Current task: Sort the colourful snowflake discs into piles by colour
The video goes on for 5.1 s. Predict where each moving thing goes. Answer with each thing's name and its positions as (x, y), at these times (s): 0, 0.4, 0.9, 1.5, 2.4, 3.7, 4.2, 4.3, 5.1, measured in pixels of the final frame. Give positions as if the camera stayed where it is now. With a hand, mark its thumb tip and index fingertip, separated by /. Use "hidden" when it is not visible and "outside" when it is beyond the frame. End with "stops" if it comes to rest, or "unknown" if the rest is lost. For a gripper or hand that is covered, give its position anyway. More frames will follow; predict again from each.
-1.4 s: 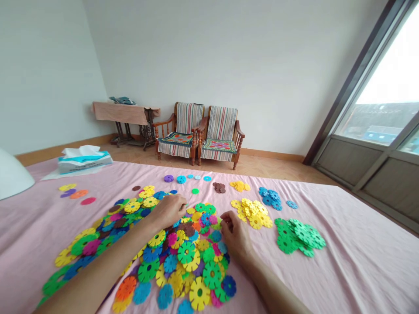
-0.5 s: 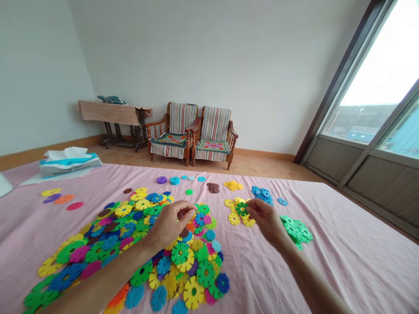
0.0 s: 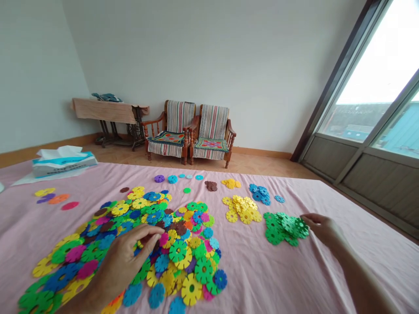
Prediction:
pile of green snowflake discs: (285, 229) (283, 226) (278, 235) stops
green snowflake disc: hidden hidden (201, 208) (200, 208) (279, 212) hidden hidden hidden hidden
green snowflake disc: hidden hidden (191, 207) (191, 207) (191, 207) (189, 209) (253, 208) (276, 217) hidden
left hand: (161, 236)/(164, 233) (155, 230)/(158, 227) (155, 231)/(158, 229) (158, 235)/(164, 233) (158, 235)/(163, 233) stops

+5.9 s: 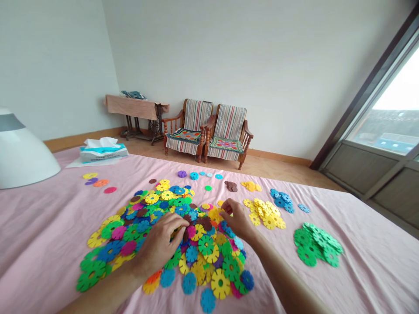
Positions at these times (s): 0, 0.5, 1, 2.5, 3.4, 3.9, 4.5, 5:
yellow snowflake disc: (217, 214) (269, 214) hidden hidden hidden hidden hidden hidden
blue snowflake disc: hidden (226, 225) (226, 225) (285, 203) (284, 198) hidden hidden hidden
green snowflake disc: (206, 245) (206, 245) (206, 245) (206, 245) (206, 245) (206, 245) (207, 244) (214, 255)
right hand: (223, 212)/(223, 212) (273, 211)/(271, 213) (248, 214)/(245, 214) (287, 201)/(287, 202) (284, 203)/(277, 200) (252, 203)/(247, 202) (209, 259)/(203, 236) (214, 242)/(211, 244)

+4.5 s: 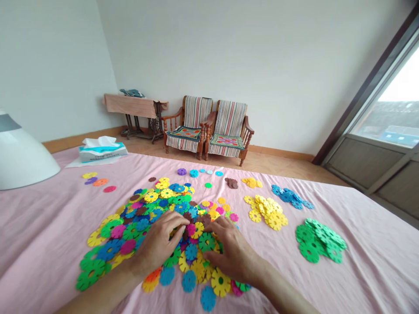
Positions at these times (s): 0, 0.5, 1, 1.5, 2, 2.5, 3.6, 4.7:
green snowflake disc: (207, 242) (214, 252) (213, 261) stops
brown snowflake disc: hidden hidden (206, 220) (212, 219) (213, 219) (233, 184) hidden hidden
brown snowflake disc: hidden hidden hidden (204, 222) (204, 222) (204, 222) (204, 222) (239, 186)
right hand: (208, 257)/(202, 234) (213, 239)/(210, 242) (209, 226)/(207, 217) (217, 217)/(214, 215) (215, 222)/(213, 219) (234, 185)/(235, 188) (213, 214)/(210, 216) (237, 187)/(236, 188)

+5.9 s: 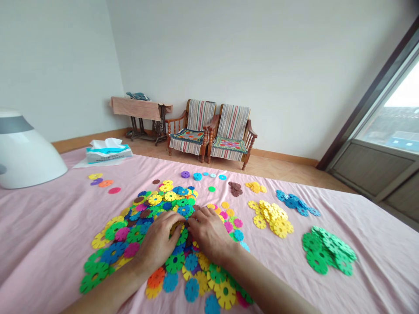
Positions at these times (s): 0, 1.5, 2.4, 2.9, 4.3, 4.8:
light blue snowflake disc: hidden hidden (212, 242) (204, 234) hidden hidden
left hand: (181, 224)/(187, 223) (183, 228)/(190, 226) (187, 228)/(193, 227) (198, 237)/(199, 232) (206, 169)/(207, 174) (207, 172)/(208, 175)
right hand: (189, 230)/(188, 229) (210, 248)/(206, 251) (219, 248)/(214, 239) (206, 236)/(210, 230) (235, 209)/(233, 211) (236, 210)/(233, 211)

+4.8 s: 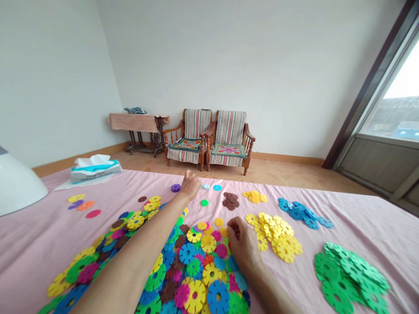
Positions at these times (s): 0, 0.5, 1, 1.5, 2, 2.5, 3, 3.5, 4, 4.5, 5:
blue snowflake disc: (187, 253) (187, 253) (187, 253) (187, 253) (199, 241) (311, 214) hidden hidden hidden hidden hidden
small light blue disc: hidden hidden hidden hidden hidden hidden hidden hidden (227, 256) (229, 248) (218, 237)
left hand: (200, 183)/(201, 186) (191, 186)/(194, 188) (166, 268)/(175, 258) (169, 272)/(179, 268) (170, 267)/(178, 262) (170, 268)/(178, 261) (169, 268)/(177, 264) (165, 263)/(174, 262) stops
right hand: (231, 229)/(228, 230) (231, 228)/(228, 230) (231, 229)/(229, 229) (196, 256)/(191, 243) (203, 239)/(198, 247) (314, 215)/(313, 212) (277, 206)/(272, 202) (223, 266)/(216, 258) (235, 250)/(225, 257) (234, 247)/(228, 246) (219, 237)/(223, 238)

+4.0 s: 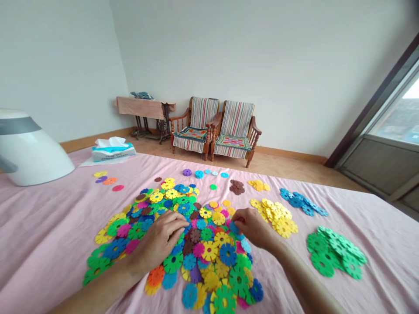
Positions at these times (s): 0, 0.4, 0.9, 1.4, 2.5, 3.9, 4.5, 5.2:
small light blue disc: (234, 228) (235, 222) (228, 212) (233, 216) hidden hidden hidden hidden
left hand: (185, 227)/(192, 227) (184, 228)/(192, 227) (186, 228)/(192, 227) (186, 228)/(192, 228) (178, 221)/(187, 220) (181, 224)/(189, 225) stops
right hand: (241, 224)/(233, 229) (240, 222)/(235, 221) (229, 211)/(232, 214) (238, 217)/(236, 214) (240, 220)/(238, 219) (237, 224)/(227, 223) (230, 220)/(226, 216) (230, 225)/(230, 221)

